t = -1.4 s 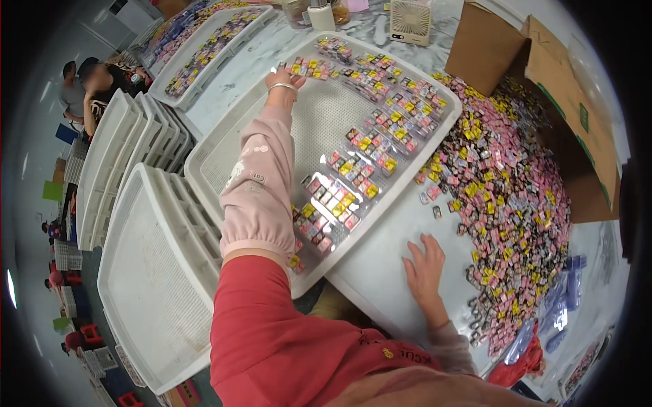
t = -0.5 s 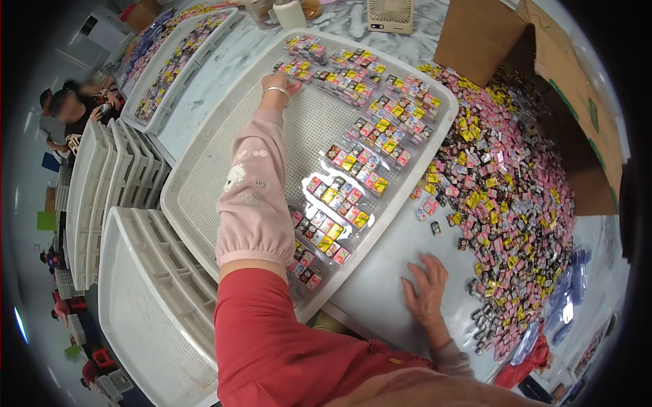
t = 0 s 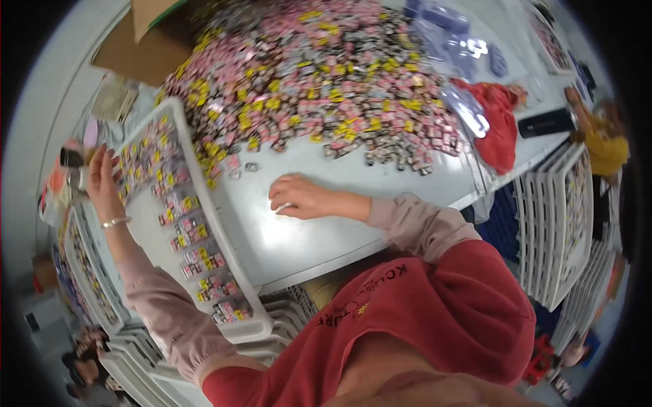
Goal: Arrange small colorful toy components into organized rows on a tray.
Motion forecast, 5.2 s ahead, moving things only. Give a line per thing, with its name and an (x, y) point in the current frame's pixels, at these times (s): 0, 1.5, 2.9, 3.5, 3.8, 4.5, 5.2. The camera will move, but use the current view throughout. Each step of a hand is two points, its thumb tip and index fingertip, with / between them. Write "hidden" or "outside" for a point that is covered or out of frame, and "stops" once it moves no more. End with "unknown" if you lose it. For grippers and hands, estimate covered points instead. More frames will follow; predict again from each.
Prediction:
clear plastic blister tray: hidden (341, 214) (323, 211) (329, 209) hidden hidden (330, 202)
left hand: (107, 159)/(105, 150) (327, 202)/(319, 190) (321, 221)/(317, 218) (320, 222)/(318, 215) (321, 223)/(318, 217) (319, 224)/(319, 214) (321, 230)/(319, 214)
right hand: (283, 205)/(275, 196) (356, 209)/(351, 206) (318, 206)/(314, 202) (320, 200)/(317, 199) (323, 204)/(317, 205) (331, 200)/(324, 203) (334, 137)/(328, 133)

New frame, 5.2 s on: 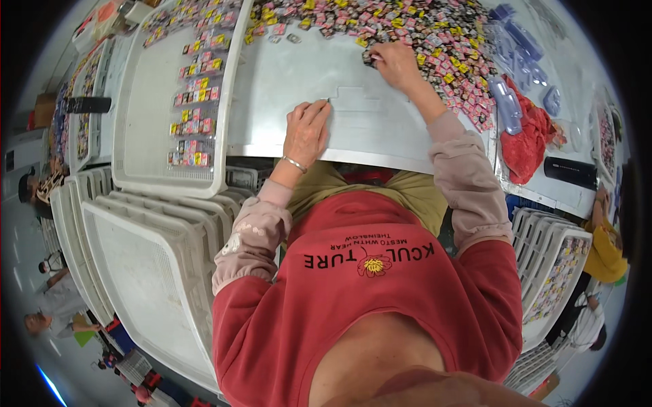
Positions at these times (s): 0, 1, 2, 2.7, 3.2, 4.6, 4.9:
light pink toy piece: (375, 57) (335, 100) (330, 103) (331, 103) (332, 102) hidden hidden
right hand: (378, 58)/(374, 53) (337, 105)/(338, 96) (389, 61)/(391, 48) (382, 62)/(382, 55) (382, 64)/(378, 56) (343, 106)/(340, 104) (340, 107)/(344, 103)

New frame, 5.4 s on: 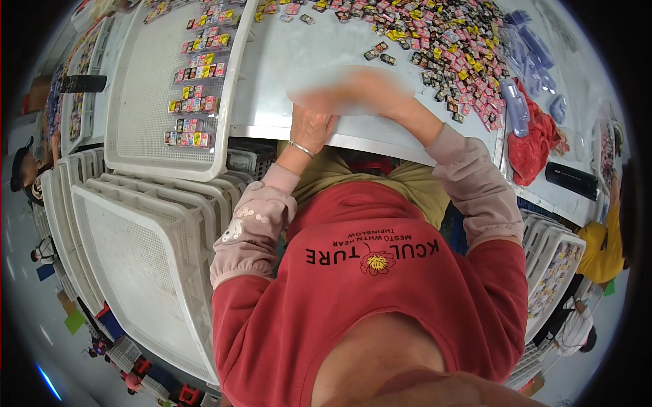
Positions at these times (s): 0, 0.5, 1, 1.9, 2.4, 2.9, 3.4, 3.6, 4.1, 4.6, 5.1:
pink toy piece: hidden hidden (480, 97) (372, 82) (361, 89) (351, 96) stops
dark brown and pink toy piece: hidden hidden hidden hidden hidden hidden (448, 103) (448, 104) (439, 98) (365, 93) (361, 97)
left hand: (340, 107)/(343, 95) (333, 106)/(339, 95) (333, 106)/(340, 97) (336, 109)/(349, 96) (336, 110)/(349, 96) (333, 112)/(349, 98) (332, 113)/(350, 99) (331, 115)/(347, 96) (286, 93)/(280, 77) (348, 121)/(356, 101) (349, 118)/(359, 101)
right hand: (348, 97)/(355, 90) (341, 100)/(338, 97) (480, 101)/(478, 94) (372, 83)/(371, 80) (356, 100)/(351, 93) (463, 74)/(459, 67) (452, 109)/(452, 100) (448, 108)/(448, 100) (442, 106)/(441, 95) (367, 91)/(366, 88) (367, 99)/(359, 96)

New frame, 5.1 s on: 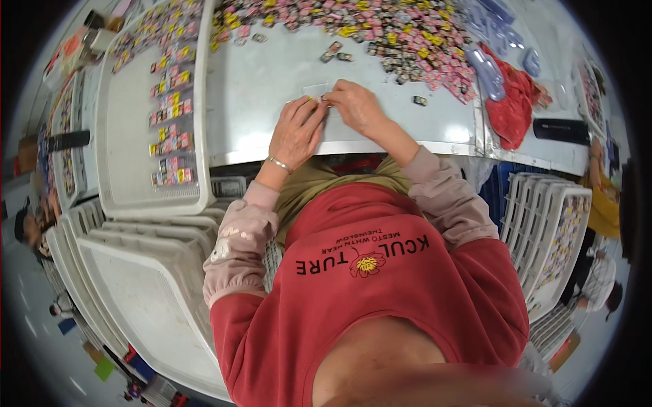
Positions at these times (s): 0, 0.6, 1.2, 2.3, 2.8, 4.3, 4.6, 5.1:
dark patterned toy piece: (420, 100) (416, 98) (403, 88) hidden hidden hidden hidden hidden
pale blue toy piece: hidden hidden hidden (361, 73) (336, 97) stops
left hand: (320, 124)/(325, 105) (312, 122)/(323, 106) (316, 126)/(323, 106) (294, 117)/(293, 96) (332, 131)/(332, 107) (324, 82)/(318, 73) (328, 82)/(327, 78) (321, 84)/(327, 81)
right hand: (334, 102)/(326, 100) (416, 102)/(415, 92) (374, 33)/(375, 29) (366, 74)/(364, 67) (354, 116)/(339, 108) (340, 61)/(336, 56) (340, 71)/(334, 65) (344, 83)/(342, 69)

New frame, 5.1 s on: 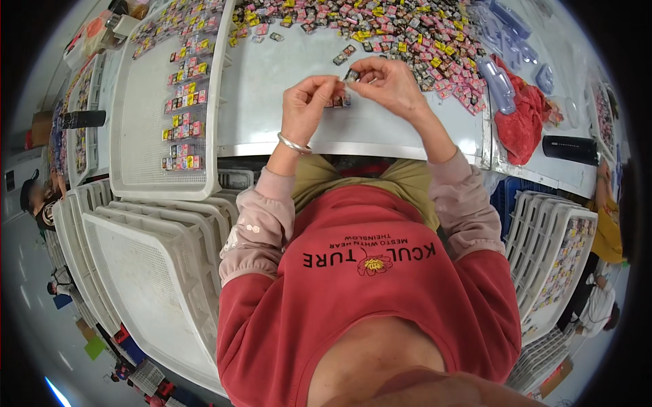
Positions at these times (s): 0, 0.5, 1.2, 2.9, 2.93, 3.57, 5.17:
black toy piece: (351, 76) (353, 99) (353, 102) (352, 99) (353, 101) (357, 93) (345, 98)
left hand: (331, 85)/(338, 82) (344, 123)/(350, 106) (345, 124)/(350, 107) (348, 99)/(335, 70) (348, 100)/(334, 70) (347, 88)/(337, 74) (342, 123)/(345, 99)
right hand: (354, 86)/(354, 71) (357, 101)/(354, 93) (361, 104)/(353, 93) (366, 103)/(351, 87) (368, 105)/(353, 88) (367, 100)/(362, 85) (356, 108)/(351, 96)

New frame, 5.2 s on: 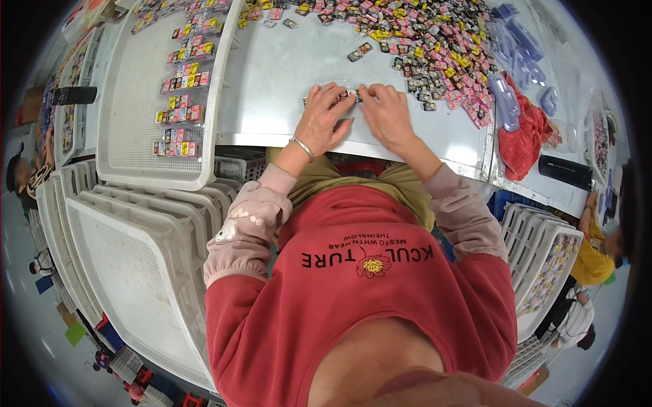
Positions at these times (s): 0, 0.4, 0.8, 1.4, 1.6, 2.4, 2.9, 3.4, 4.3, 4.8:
yellow toy piece: hidden hidden hidden hidden hidden hidden (378, 34) (384, 35) (331, 86) (331, 86)
left hand: (348, 121)/(355, 97) (347, 119)/(355, 97) (348, 120)/(359, 99) (325, 108)/(331, 88) (299, 113)/(302, 94) (329, 126)/(331, 105) (327, 126)/(327, 104) (322, 121)/(320, 98) (329, 126)/(331, 102) (321, 121)/(317, 95)
right hand: (364, 107)/(361, 95) (384, 100)/(374, 86) (381, 108)/(367, 95) (388, 51)/(388, 43) (391, 55)/(393, 48) (324, 86)/(324, 84) (384, 38)/(376, 28) (380, 39)/(382, 31) (365, 47)/(360, 46) (376, 33)/(376, 29)

